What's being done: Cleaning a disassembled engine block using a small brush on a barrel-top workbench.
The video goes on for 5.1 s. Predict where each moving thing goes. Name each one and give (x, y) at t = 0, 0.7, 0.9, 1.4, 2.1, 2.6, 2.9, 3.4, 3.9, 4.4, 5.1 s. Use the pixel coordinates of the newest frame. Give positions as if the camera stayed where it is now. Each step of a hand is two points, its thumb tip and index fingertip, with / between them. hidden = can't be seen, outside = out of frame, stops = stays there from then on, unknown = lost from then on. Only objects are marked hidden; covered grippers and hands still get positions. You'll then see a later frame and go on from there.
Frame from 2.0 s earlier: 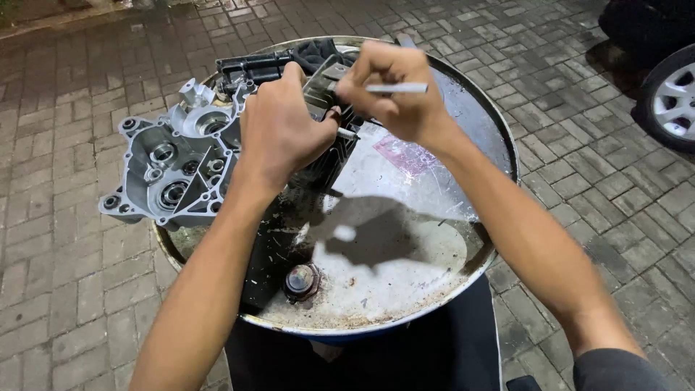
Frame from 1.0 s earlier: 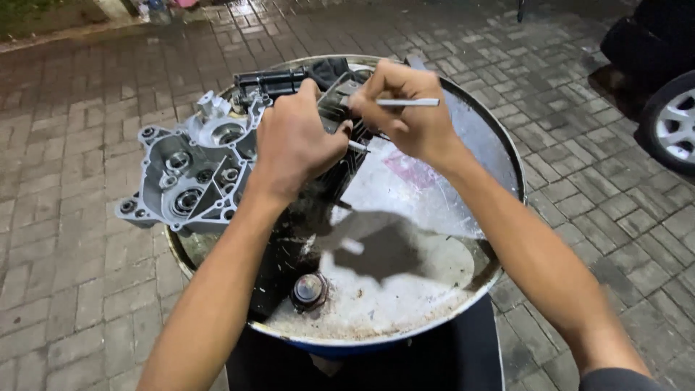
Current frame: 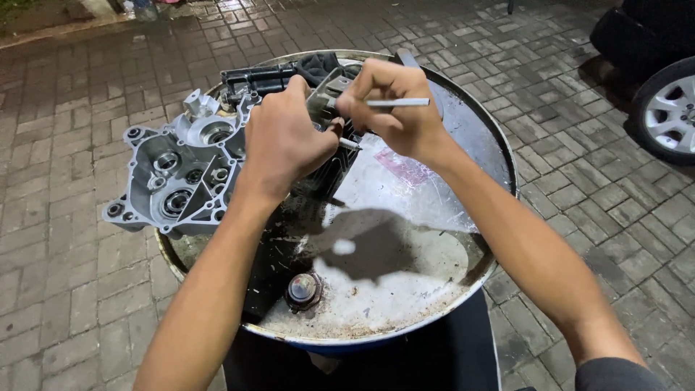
black finned cylinder head: (330, 137) (322, 140) (322, 141) (323, 142) (320, 142) (317, 140) (311, 139) (313, 134) (315, 118) (327, 110) (338, 146)
small brush with gray metal handle: (376, 103) (364, 120) (364, 124) (369, 127) (374, 126) (377, 125) (366, 124) (397, 80) (386, 54) (374, 37) (374, 16)
left hand: (324, 132)/(311, 118) (326, 158)/(311, 130) (321, 162)/(309, 145) (323, 162)/(310, 148) (316, 160)/(289, 149) (312, 157)/(294, 150) (308, 152)/(287, 148) (305, 149)/(298, 115) (299, 127)/(299, 84) (320, 119)/(317, 85) (334, 158)/(326, 113)
right hand: (342, 104)/(368, 109) (326, 119)/(344, 122) (326, 123)/(346, 129) (330, 130)/(354, 130) (337, 128)/(377, 128) (344, 131)/(377, 134) (330, 129)/(357, 128) (377, 67)/(375, 61) (371, 39)/(369, 45) (356, 34)/(349, 24) (358, 14)/(353, 43)

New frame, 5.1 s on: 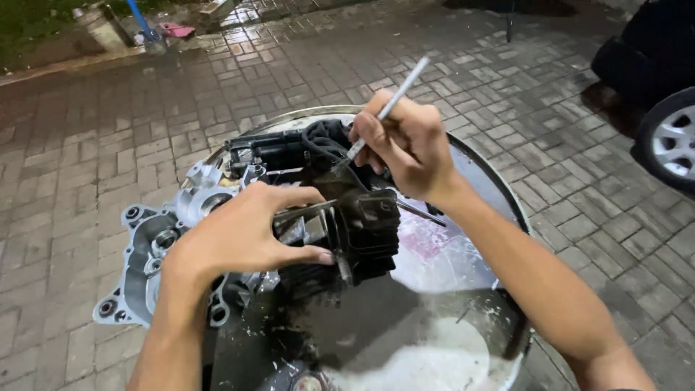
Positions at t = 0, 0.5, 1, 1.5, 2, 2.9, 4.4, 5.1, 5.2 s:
black finned cylinder head: (339, 241) (346, 228) (345, 229) (347, 226) (346, 229) (343, 227) (346, 233) stops
small brush with gray metal handle: (380, 115) (382, 130) (377, 132) (401, 103) (417, 104) (395, 121) (377, 145) (373, 141) (372, 136)
left hand: (334, 262)/(327, 197) (359, 229)/(332, 210) (352, 225)/(342, 188) (347, 228)/(346, 177) (347, 235)/(338, 186) (350, 226)/(327, 199) (347, 230)/(345, 196) (346, 231)/(354, 187) (347, 232)/(354, 196)
right hand: (362, 117)/(357, 138) (351, 147)/(367, 156) (347, 152)/(359, 170) (377, 105)/(374, 133) (388, 110)/(382, 133) (368, 131)/(375, 153) (347, 164)/(365, 177) (346, 163)/(357, 175) (338, 157)/(363, 170)

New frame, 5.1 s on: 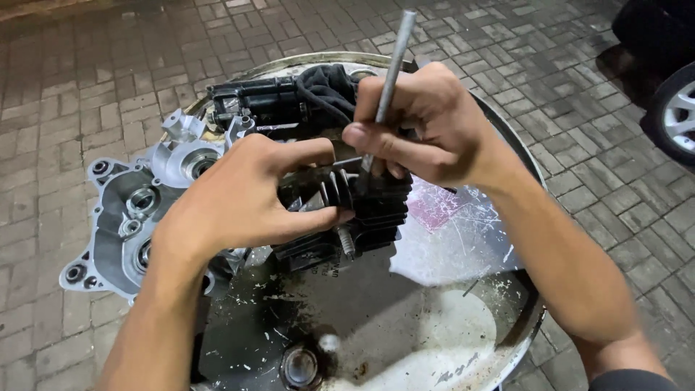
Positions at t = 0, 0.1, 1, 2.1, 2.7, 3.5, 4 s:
small brush with gray metal handle: (383, 102) (382, 96) (377, 105) (380, 108) (359, 118) (361, 117) (360, 129)
left hand: (348, 214)/(358, 160) (349, 214)/(356, 170) (347, 211)/(345, 176) (345, 217)/(332, 185) (347, 227)/(348, 189) (346, 223)/(342, 182) (343, 224)/(360, 162)
right hand: (350, 130)/(363, 146) (340, 122)/(370, 139) (332, 129)/(347, 142) (337, 138)/(354, 156) (334, 143)/(346, 161) (324, 147)/(344, 154) (324, 157)/(343, 157)

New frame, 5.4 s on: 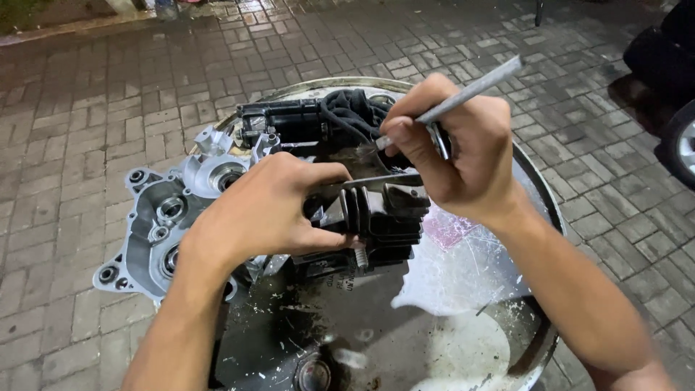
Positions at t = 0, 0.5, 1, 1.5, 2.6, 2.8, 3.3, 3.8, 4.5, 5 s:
small brush with gray metal handle: (440, 110) (376, 167) (363, 168) (371, 164) (373, 142) (377, 141) (377, 149) (382, 147) (377, 165) (390, 171)
left hand: (360, 248)/(341, 208) (340, 226)/(347, 201) (351, 235)/(364, 182) (340, 241)/(353, 192) (358, 242)/(367, 172) (357, 249)/(357, 184) (357, 251)/(363, 174) (354, 253)/(368, 175) (350, 250)/(356, 202) (345, 251)/(344, 208)
right hand: (395, 118)/(391, 125) (343, 199)/(355, 195) (335, 194)/(348, 190) (343, 189)/(353, 190) (342, 167)/(352, 166) (345, 161)/(355, 162) (347, 168)/(357, 170) (347, 166)/(357, 170) (340, 191)/(348, 191) (345, 192)/(356, 196)

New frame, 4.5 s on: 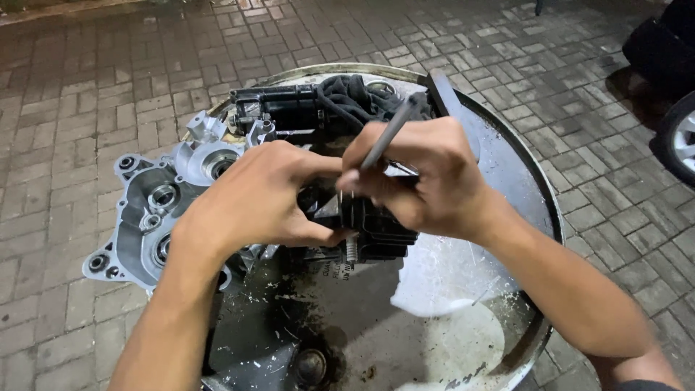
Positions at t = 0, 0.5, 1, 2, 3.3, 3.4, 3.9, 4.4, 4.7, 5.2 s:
small brush with gray metal handle: (376, 152) (389, 158) (388, 159) (392, 151) (385, 158) (385, 152) (391, 139) (392, 130) (377, 156) (374, 163)
left hand: (347, 240)/(354, 191) (342, 240)/(341, 197) (349, 242)/(350, 199) (350, 244)/(337, 202) (335, 245)/(342, 202) (333, 238)/(340, 196) (345, 243)/(352, 195) (347, 245)/(336, 204) (340, 239)/(329, 211) (339, 241)/(336, 204)
right hand: (338, 178)/(346, 178) (343, 179)/(354, 183) (370, 174)/(355, 189) (354, 172)/(357, 184) (356, 181)/(359, 190) (354, 168)/(360, 174) (361, 157)/(363, 170) (351, 162)/(367, 167) (343, 185)/(356, 190) (340, 187)/(358, 187)

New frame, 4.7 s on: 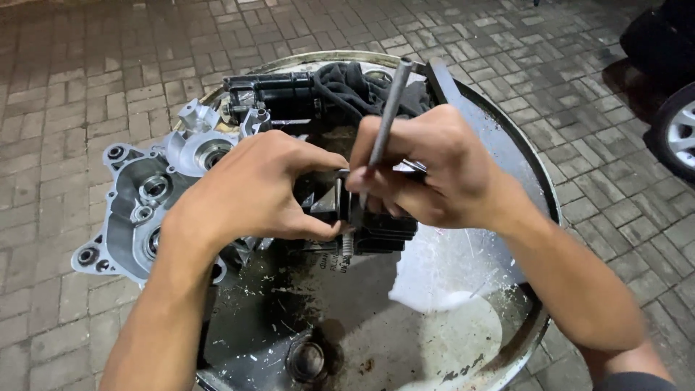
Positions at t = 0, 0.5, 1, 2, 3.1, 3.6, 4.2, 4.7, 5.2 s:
small brush with gray metal handle: (379, 146) (375, 153) (382, 143) (385, 131) (387, 133) (383, 145) (381, 146) (377, 149) (374, 157)
left hand: (338, 231)/(327, 202) (337, 234)/(335, 196) (339, 241)/(345, 184) (340, 234)/(362, 183) (340, 237)/(365, 182) (340, 235)/(350, 192) (340, 237)/(348, 191) (338, 236)/(350, 189) (339, 238)/(346, 199)
right hand: (343, 175)/(357, 181) (340, 178)/(359, 178) (341, 171)/(360, 170) (347, 157)/(364, 162) (346, 158)/(359, 164) (353, 169)/(355, 177) (343, 176)/(357, 174) (343, 173)/(354, 174) (357, 169)/(350, 183)

